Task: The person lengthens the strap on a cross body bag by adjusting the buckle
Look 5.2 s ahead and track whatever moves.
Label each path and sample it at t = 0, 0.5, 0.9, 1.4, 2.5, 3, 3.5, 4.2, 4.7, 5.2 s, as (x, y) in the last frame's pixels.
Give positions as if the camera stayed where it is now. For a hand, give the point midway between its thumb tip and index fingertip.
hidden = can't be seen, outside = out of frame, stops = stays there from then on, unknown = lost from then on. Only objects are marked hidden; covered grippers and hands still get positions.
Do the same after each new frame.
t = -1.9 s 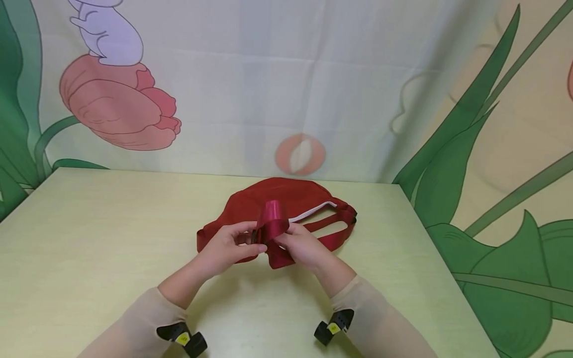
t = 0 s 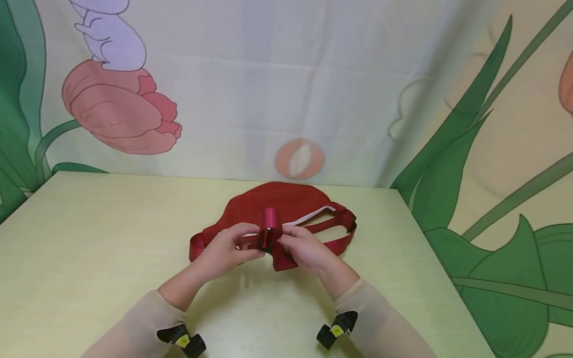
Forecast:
right hand: (271, 229) (271, 229) (272, 228) (271, 228) (271, 230) (270, 230) (269, 230) (272, 227) (271, 229) (279, 237)

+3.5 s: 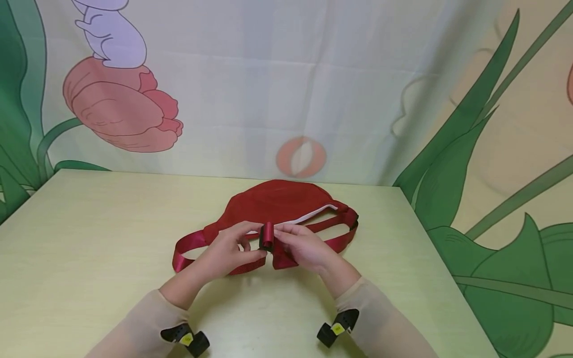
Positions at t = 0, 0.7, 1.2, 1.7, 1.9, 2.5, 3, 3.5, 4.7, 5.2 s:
red cross body bag with adjustable strap: (278, 211) (278, 211) (279, 210) (278, 211) (277, 211) (277, 210) (276, 210) (275, 210) (273, 211) (264, 212)
left hand: (268, 238) (270, 236) (271, 234) (265, 238) (265, 238) (269, 237) (272, 240) (273, 238) (272, 240) (246, 216)
right hand: (271, 228) (274, 226) (272, 227) (281, 236) (280, 235) (276, 234) (273, 233) (274, 232) (275, 238) (304, 240)

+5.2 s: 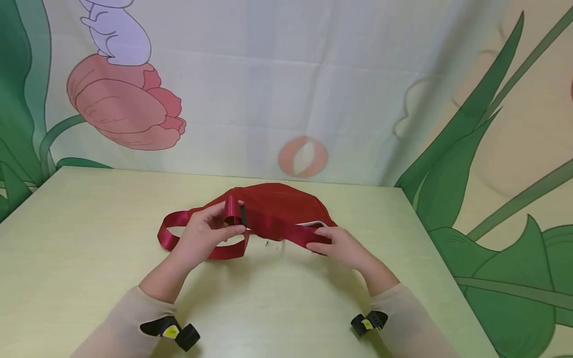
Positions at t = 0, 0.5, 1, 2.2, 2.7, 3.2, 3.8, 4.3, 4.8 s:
left hand: (249, 215) (255, 219) (258, 221) (274, 229) (273, 233) stops
right hand: (306, 239) (334, 209) (358, 205) (333, 218) (285, 235) stops

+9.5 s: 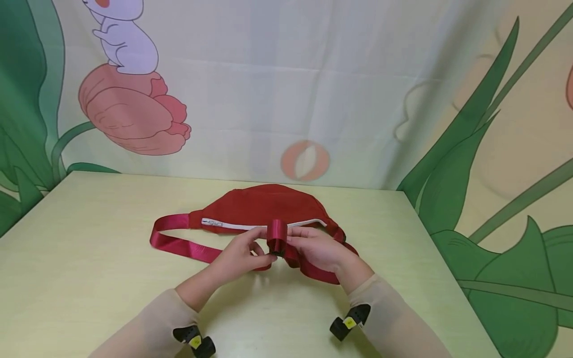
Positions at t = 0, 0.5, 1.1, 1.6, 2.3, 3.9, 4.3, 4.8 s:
left hand: (277, 241) (279, 241) (272, 245) (261, 247) (249, 243) unknown

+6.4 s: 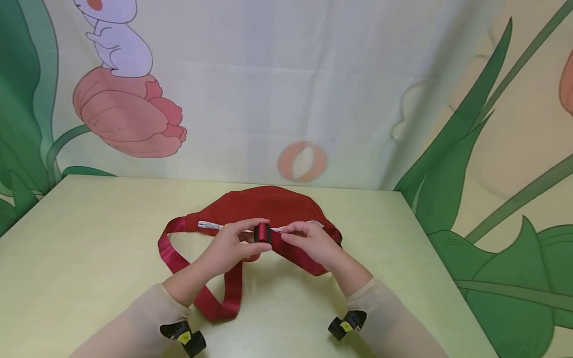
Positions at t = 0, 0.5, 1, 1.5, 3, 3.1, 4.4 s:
red cross body bag with adjustable strap: (263, 214) (264, 214) (263, 215) (262, 216) (257, 217) (256, 218) (253, 220)
left hand: (273, 231) (274, 231) (278, 232) (280, 234) (278, 234) (279, 237) (285, 238)

